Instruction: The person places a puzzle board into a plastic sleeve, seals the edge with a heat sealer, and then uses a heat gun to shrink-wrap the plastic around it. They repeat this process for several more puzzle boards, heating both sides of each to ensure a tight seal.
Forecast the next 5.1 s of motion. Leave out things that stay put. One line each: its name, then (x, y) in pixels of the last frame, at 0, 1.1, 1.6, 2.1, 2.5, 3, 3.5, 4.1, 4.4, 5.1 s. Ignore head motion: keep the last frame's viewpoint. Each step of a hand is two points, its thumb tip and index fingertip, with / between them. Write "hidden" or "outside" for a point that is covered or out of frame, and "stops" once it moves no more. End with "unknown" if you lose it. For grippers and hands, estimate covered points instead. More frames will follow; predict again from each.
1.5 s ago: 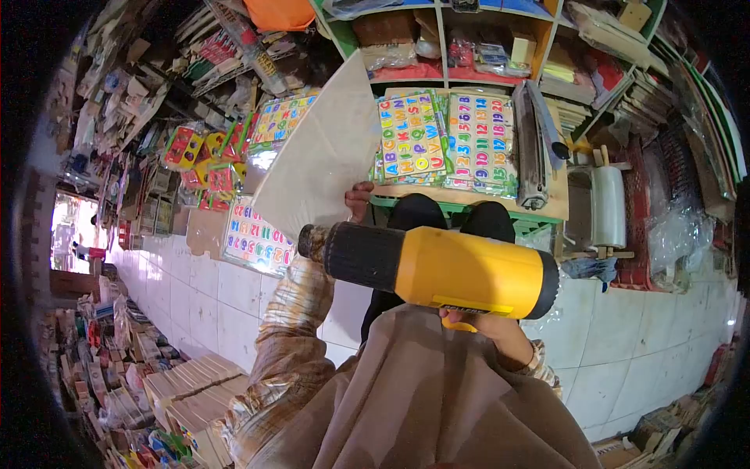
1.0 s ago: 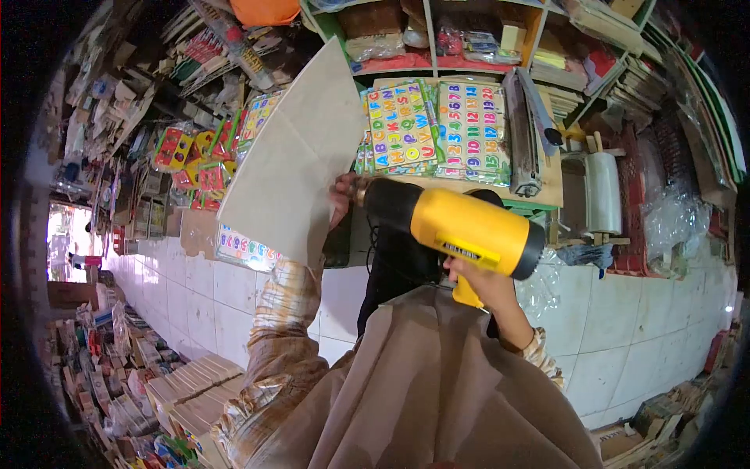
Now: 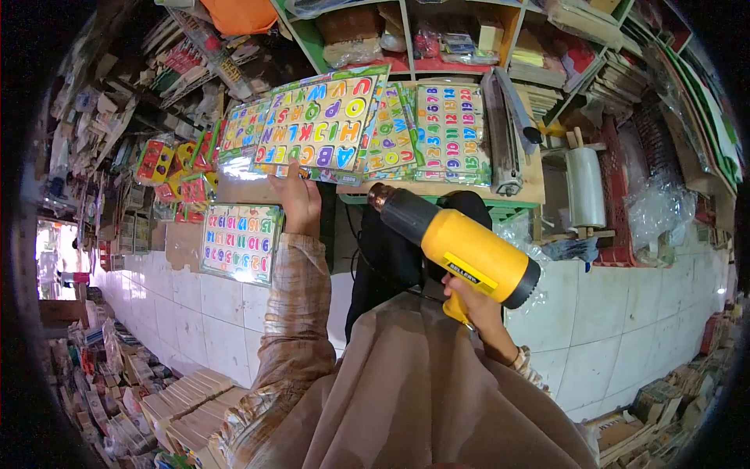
yellow and black heat gun: (463, 246) (503, 226) (513, 220) (500, 203) (506, 220) (441, 195) (478, 221) (586, 166) (555, 145) (546, 140)
alphabet puzzle board: (319, 124) (335, 180) (319, 201) (339, 241) (348, 135) (376, 134) (372, 131) (381, 126) (375, 129) (367, 131)
left hand: (294, 161)/(277, 158) (289, 167)/(284, 147) (278, 177)/(281, 154) (301, 199)/(313, 178) (309, 128)/(309, 119) (350, 148)/(341, 133) (352, 149)/(336, 133) (363, 153)/(348, 139) (356, 152)/(345, 136) (386, 148)/(372, 127)
right hand: (451, 281)/(449, 276) (499, 252)/(494, 245) (512, 247)/(505, 239) (501, 237)/(497, 226) (497, 245)/(495, 239) (432, 217)/(442, 204) (462, 241)/(468, 235) (579, 177)/(561, 178) (551, 155)/(534, 163) (543, 156)/(535, 166)

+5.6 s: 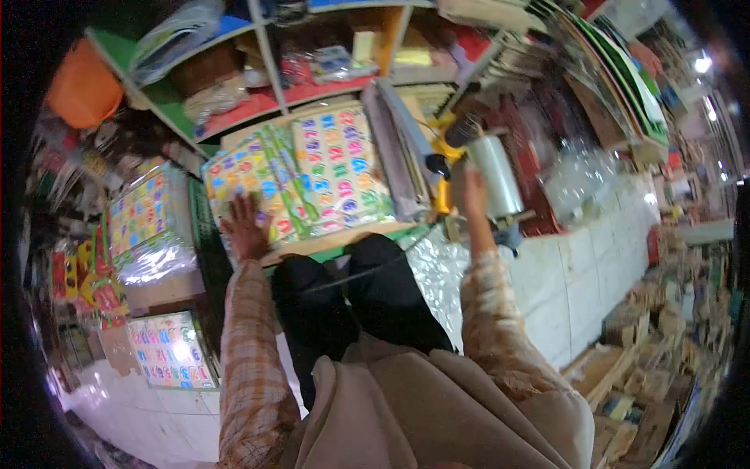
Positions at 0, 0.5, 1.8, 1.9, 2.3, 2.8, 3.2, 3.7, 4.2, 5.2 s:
small thin blade tool: hidden hidden (291, 187) (290, 187) (280, 197) (278, 205) (279, 203) (274, 179) (262, 177) (258, 182)
right hand: (473, 168)/(467, 170) outside (293, 190)/(294, 187) (293, 189)/(293, 186) (280, 202)/(281, 198) (280, 205)/(280, 200) (282, 203)/(280, 200) (276, 181)/(276, 178) (265, 182)/(264, 179) (260, 184)/(259, 180)

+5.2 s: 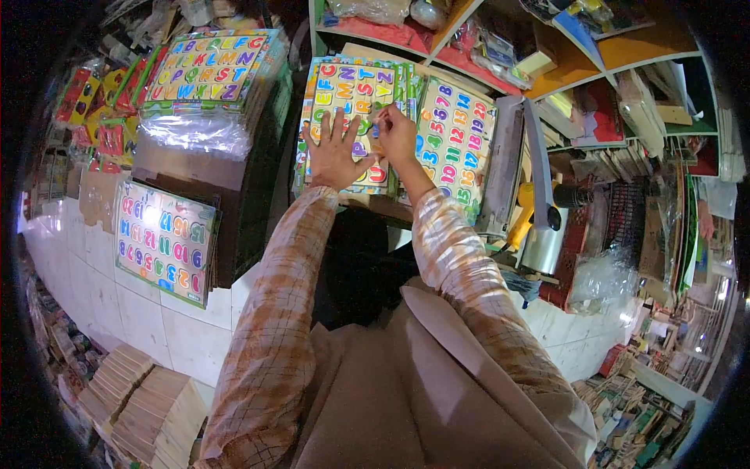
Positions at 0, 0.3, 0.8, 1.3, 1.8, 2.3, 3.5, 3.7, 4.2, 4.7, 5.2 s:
yellow and black heat gun: (531, 195) (531, 195) (531, 195) (531, 195) (531, 195) (531, 195) (531, 195) (531, 195) (531, 195) (542, 192) (546, 190)
small thin blade tool: (379, 116) (376, 119) (371, 141) (366, 133) (389, 174) (380, 171) hidden hidden hidden hidden hidden
right hand: (379, 119)/(382, 115) (377, 127)/(379, 122) (375, 145)/(375, 141) (368, 140)/(369, 135) (387, 179)/(389, 177) (386, 181)/(386, 180) (452, 191)/(454, 180) (465, 216)/(468, 202) (545, 247)/(539, 256) (529, 219)/(523, 222) (525, 218)/(523, 222)

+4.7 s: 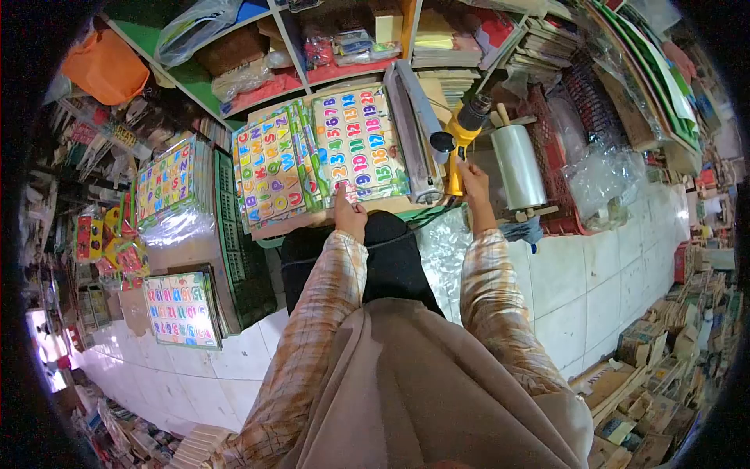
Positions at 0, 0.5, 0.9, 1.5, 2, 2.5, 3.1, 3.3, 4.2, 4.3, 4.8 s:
yellow and black heat gun: (464, 129) (464, 124) (465, 123) (467, 126) (468, 128) (486, 144) (492, 208) (396, 165) (364, 117) stops
number puzzle board: (356, 142) (357, 138) (357, 132) (355, 126) (353, 125) (356, 125) (317, 153) (269, 161) (267, 173) (266, 171) (259, 171)
stack of number puzzle boards: hidden hidden hidden hidden hidden hidden (310, 167) (260, 176) (268, 179) (266, 178) (271, 181)
left hand: (341, 186)/(343, 188) (361, 193)/(350, 176) (344, 167)/(348, 170) (351, 159)/(350, 159) (353, 159)/(353, 157) (359, 155)/(354, 155) (307, 205)/(300, 197) (255, 212)/(251, 202) (249, 227)/(232, 230) (246, 220)/(227, 220) (240, 180)/(227, 179)
right hand: (457, 160)/(458, 167) (451, 162)/(457, 167) (452, 162)/(457, 166) (452, 162)/(458, 166) (452, 162)/(457, 166) (467, 179)/(472, 176) (470, 268)/(478, 259) (396, 224)/(405, 217) (400, 187)/(402, 187) (426, 195)/(424, 193) (452, 185)/(455, 182)

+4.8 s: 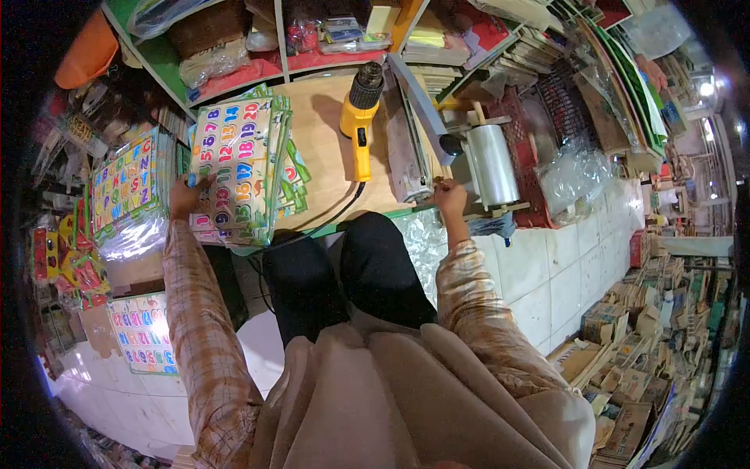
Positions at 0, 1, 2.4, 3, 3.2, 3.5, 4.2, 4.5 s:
yellow and black heat gun: (360, 111) (378, 167) (371, 365) (418, 263) (428, 225) (422, 249) (396, 260) (384, 257)
number puzzle board: (230, 168) (140, 257) (182, 220) (192, 270) (191, 261) (187, 269) (185, 282) (177, 282)
left hand: (210, 179)/(194, 178) (146, 300)/(161, 269) (194, 271)/(215, 253) (201, 316)/(237, 286) (206, 313)/(246, 286) (206, 318)/(251, 284) (209, 323)/(251, 291) (207, 323)/(250, 292)
right hand: (440, 184)/(442, 181) (356, 210)/(349, 196) (378, 377)/(370, 357) (397, 296)/(392, 285) (402, 258)/(396, 250) (405, 285)/(396, 274) (384, 287)/(380, 281) (374, 279)/(371, 278)

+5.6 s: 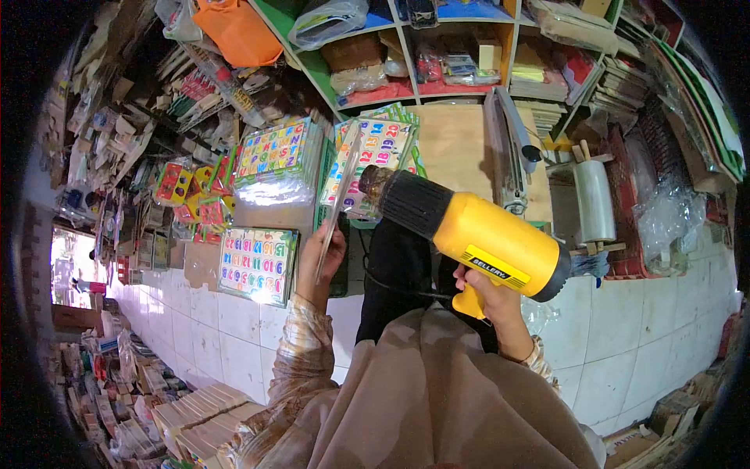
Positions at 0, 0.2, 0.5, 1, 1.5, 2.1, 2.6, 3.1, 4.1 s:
yellow and black heat gun: (475, 233) (491, 230) (455, 283) (492, 251) (500, 253) (522, 249) (509, 223) (475, 258) (552, 270)
number puzzle board: (337, 202) (340, 200) (339, 168) (335, 181) (347, 205) (338, 236) (355, 274) (374, 162) (457, 154)
left hand: (322, 221)/(330, 218) (317, 221)/(327, 218) (315, 201)/(320, 192) (306, 208)/(301, 198) (302, 214)/(296, 195) (290, 220)/(294, 197) (309, 246)/(323, 224) (330, 171)/(328, 155) (382, 155)/(362, 141)
right hand: (465, 274)/(466, 252) (478, 274)/(476, 254) (448, 319)/(452, 295) (478, 282)/(478, 277) (495, 283)/(494, 277) (519, 279)/(516, 273) (508, 259)/(508, 251) (478, 288)/(482, 278) (534, 301)/(541, 296)

